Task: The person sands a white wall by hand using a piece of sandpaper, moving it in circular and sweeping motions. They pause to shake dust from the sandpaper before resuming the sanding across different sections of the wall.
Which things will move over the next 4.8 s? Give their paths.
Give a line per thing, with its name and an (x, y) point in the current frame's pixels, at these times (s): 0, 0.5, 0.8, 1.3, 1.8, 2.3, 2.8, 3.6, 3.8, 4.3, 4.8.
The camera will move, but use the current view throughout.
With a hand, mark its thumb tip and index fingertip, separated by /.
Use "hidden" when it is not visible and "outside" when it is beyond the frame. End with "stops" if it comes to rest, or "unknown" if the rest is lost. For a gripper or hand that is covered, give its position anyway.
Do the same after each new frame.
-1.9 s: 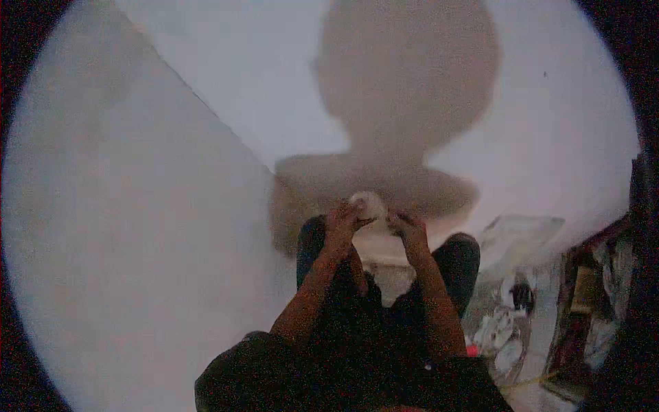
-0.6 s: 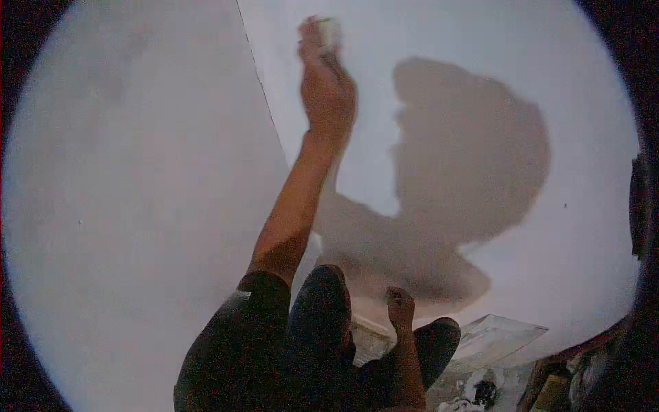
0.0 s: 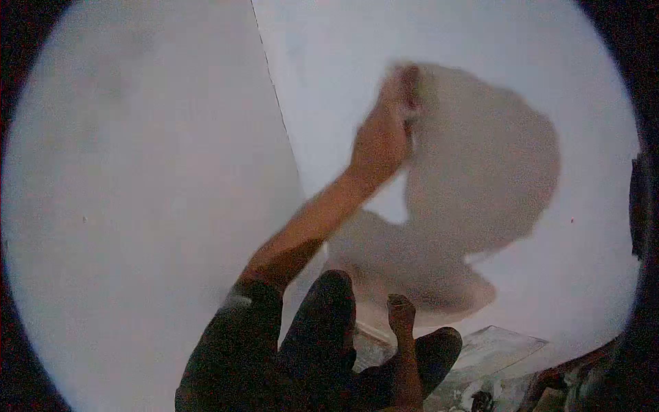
pale yellow sandpaper: (418, 88) (461, 147) (481, 182) (502, 233) (439, 106) (467, 146) (480, 154) (386, 105) (390, 63) (427, 73) (445, 81)
left hand: (394, 106)/(390, 79) (516, 210)/(527, 189) (466, 196)/(465, 171) (479, 232)/(479, 214) (426, 123)/(429, 92) (438, 150)/(449, 123) (451, 160)/(466, 137) (382, 125)/(380, 99) (392, 91)/(391, 69) (433, 106)/(451, 94) (442, 106)/(457, 93)
right hand: (390, 299)/(392, 295) (400, 295)/(401, 290) (394, 296)/(394, 290) (397, 293)/(397, 291) (399, 295)/(400, 289) (400, 297)/(401, 292) (398, 300)/(398, 297) (402, 305)/(403, 300) (398, 308)/(398, 302) (399, 307)/(400, 302) (403, 306)/(404, 301)

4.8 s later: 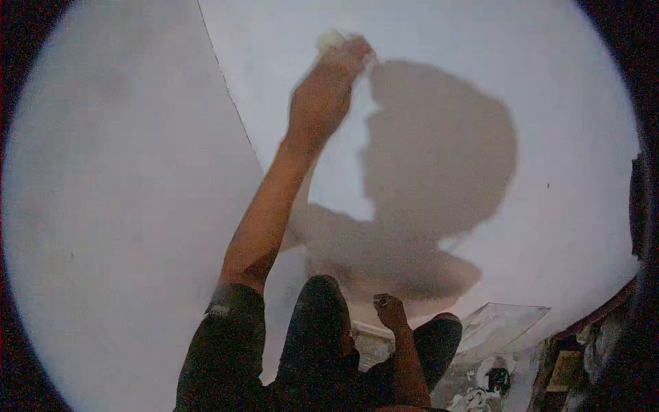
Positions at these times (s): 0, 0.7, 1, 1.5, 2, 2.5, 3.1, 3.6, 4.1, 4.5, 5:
pale yellow sandpaper: (338, 45) (322, 114) (308, 131) (302, 130) (304, 109) (316, 129) (300, 80) (329, 130) (379, 286) (441, 249) (446, 160)
left hand: (342, 73)/(354, 53) (331, 132)/(328, 110) (310, 145)/(306, 124) (306, 144)/(303, 122) (305, 124)/(307, 101) (315, 141)/(318, 119) (304, 103)/(305, 76) (334, 151)/(339, 125) (371, 277)/(374, 268) (373, 293)/(377, 295) (375, 324)/(372, 319)
right hand: (374, 302)/(376, 296) (380, 303)/(380, 298) (380, 301)/(380, 298) (379, 308)/(379, 303) (381, 304)/(381, 299) (381, 302)/(383, 298) (384, 305)/(382, 301) (376, 307)/(377, 300) (383, 285)/(381, 278) (436, 267)/(446, 261) (438, 179)/(452, 156)

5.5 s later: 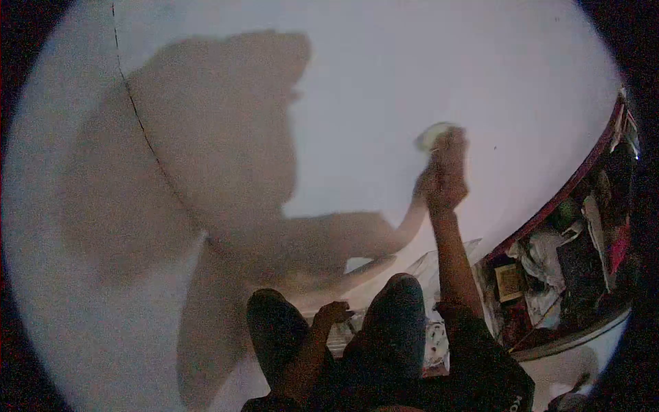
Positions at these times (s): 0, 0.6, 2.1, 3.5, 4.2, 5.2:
pale yellow sandpaper: (439, 137) (501, 109) (465, 172) (506, 64) (363, 122) (437, 97)
left hand: (351, 306)/(346, 303) (349, 312)/(340, 313) (342, 320)/(331, 318) (346, 315)/(337, 314) (344, 316)/(333, 317) (342, 311)/(332, 311)
right hand: (437, 150)/(439, 129) (483, 127)/(495, 112) (450, 184)/(461, 172) (486, 85)/(498, 68) (409, 121)/(393, 94) (454, 117)/(450, 93)

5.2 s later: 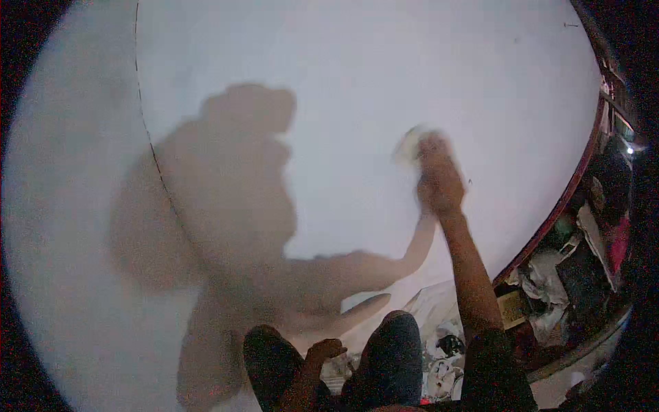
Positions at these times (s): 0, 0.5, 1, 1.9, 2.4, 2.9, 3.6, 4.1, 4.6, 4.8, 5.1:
pale yellow sandpaper: (415, 145) (424, 130) (450, 108) (378, 154) (382, 154) (384, 154) (461, 140) (459, 144) (456, 149) (400, 150) (438, 144)
left hand: (344, 345)/(335, 345) (346, 349)/(338, 348) (346, 347)/(338, 347) (362, 357)/(355, 356) (367, 363)/(359, 363) (355, 354)/(348, 355) (360, 353)/(354, 355) (360, 358)/(352, 359) (361, 359)/(354, 357) (361, 359)/(354, 358) (355, 355)/(348, 355)
right hand: (430, 160)/(426, 141) (432, 157)/(429, 134) (439, 141)/(442, 116) (391, 178)/(375, 156) (394, 172)/(386, 154) (411, 168)/(410, 148) (447, 163)/(454, 147) (451, 170)/(460, 157) (447, 170)/(456, 158) (410, 177)/(410, 159) (422, 170)/(427, 150)

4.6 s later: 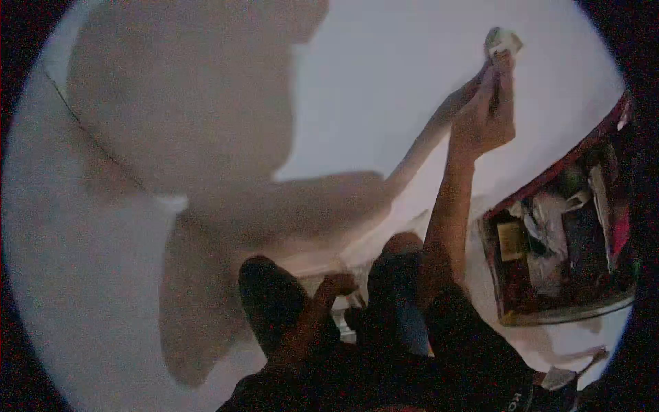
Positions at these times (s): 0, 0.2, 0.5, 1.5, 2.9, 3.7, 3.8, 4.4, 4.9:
pale yellow sandpaper: (502, 44) (420, 23) (483, 26) (481, 47) (342, 58) (502, 32) (503, 27) (408, 76) (385, 77)
left hand: (358, 285)/(351, 282) (358, 285)/(351, 283) (352, 281)/(345, 280) (354, 286)/(347, 287) (354, 292)/(346, 293) (352, 291)/(344, 291) (350, 290)/(343, 290) (344, 288)/(336, 290) (351, 291)/(343, 292)
right hand: (488, 69)/(502, 56) (436, 66)/(436, 37) (455, 59)/(466, 30) (459, 79)/(469, 57) (363, 92)/(343, 63) (500, 64)/(507, 38) (493, 65)/(504, 38) (443, 103)/(441, 68) (434, 95)/(415, 61)

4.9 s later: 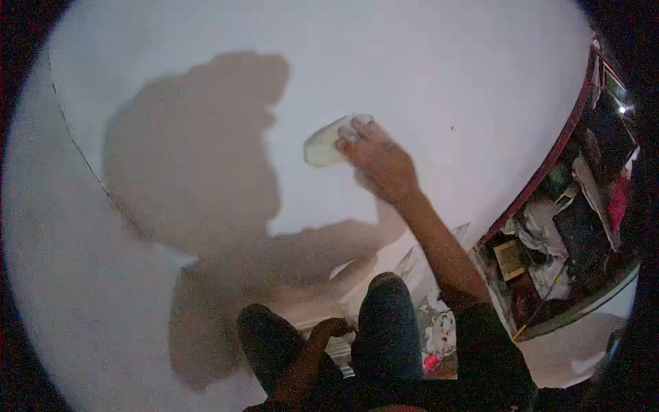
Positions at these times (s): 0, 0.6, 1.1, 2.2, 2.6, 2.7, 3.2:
pale yellow sandpaper: (334, 141) (379, 59) (393, 29) (286, 39) outside (286, 30) (277, 61)
right hand: (372, 147)/(352, 125) (400, 88)/(391, 65) (397, 67)/(388, 40) (325, 81)/(297, 53) (391, 15)/outside (328, 65)/(304, 39) (321, 86)/(295, 63)

